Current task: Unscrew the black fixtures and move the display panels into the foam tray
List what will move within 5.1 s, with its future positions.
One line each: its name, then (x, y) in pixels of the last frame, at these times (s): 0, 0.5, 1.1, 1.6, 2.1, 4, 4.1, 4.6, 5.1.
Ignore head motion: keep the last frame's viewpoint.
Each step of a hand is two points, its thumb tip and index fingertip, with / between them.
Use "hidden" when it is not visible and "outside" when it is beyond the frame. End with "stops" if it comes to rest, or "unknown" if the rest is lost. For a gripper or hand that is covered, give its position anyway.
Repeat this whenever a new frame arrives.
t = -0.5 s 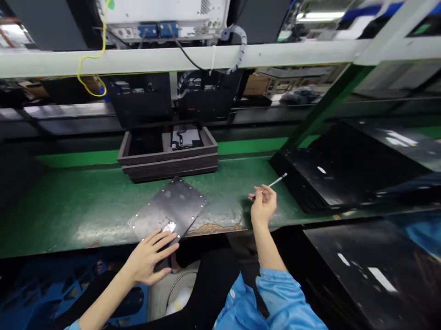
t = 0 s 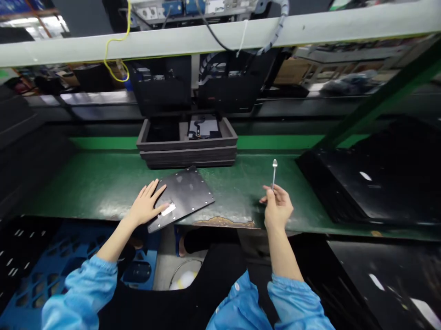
black fixture plate: (179, 198) (180, 198) (179, 204) (179, 204) (174, 204) (178, 207) stops
thin metal screwdriver: (274, 180) (207, 245) (211, 235) (218, 230) (215, 227) (285, 175) (270, 165) (184, 109) (185, 122)
display panel with flex cable: hidden hidden hidden hidden hidden (250, 190) (245, 183) (176, 127) (166, 130)
left hand: (168, 204)/(166, 186) (183, 185)/(175, 178) (183, 191)/(178, 182) (190, 200)/(186, 184) (185, 221)/(194, 213) (172, 213)/(168, 196) stops
right hand: (269, 191)/(274, 189) (208, 256)/(208, 267) (208, 243)/(207, 254) (219, 235)/(225, 247) (221, 232)/(221, 231) (255, 185)/(261, 186) (243, 177)/(247, 177) (176, 112)/(184, 117) (182, 130)/(186, 127)

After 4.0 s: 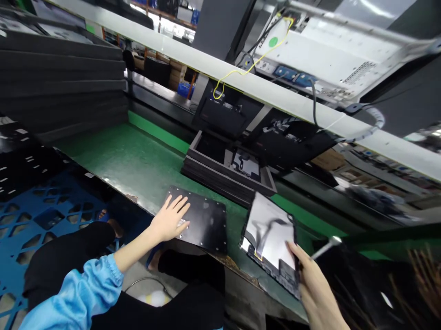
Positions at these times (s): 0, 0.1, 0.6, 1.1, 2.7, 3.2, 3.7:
black fixture plate: (196, 220) (196, 220) (196, 220) (196, 220) (225, 278) outside (408, 308)
thin metal screwdriver: (321, 250) (308, 232) (247, 140) (245, 151) (283, 256) stops
display panel with flex cable: (271, 243) (268, 233) (225, 148) (215, 146) stops
right hand: (286, 242)/(288, 246) (276, 228)/(275, 229) (237, 137)/(242, 145) (240, 156)/(241, 154) (260, 314)/(245, 306) outside outside

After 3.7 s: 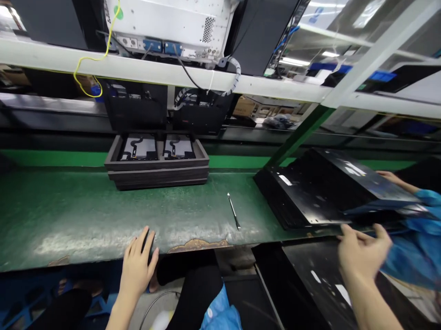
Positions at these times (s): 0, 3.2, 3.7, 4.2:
display panel with flex cable: (139, 148) hidden (42, 203) (28, 204)
dark foam tray stack: (158, 160) hidden (27, 200) (42, 188)
left hand: (154, 250)/(155, 232) (60, 303)/(13, 314) outside outside

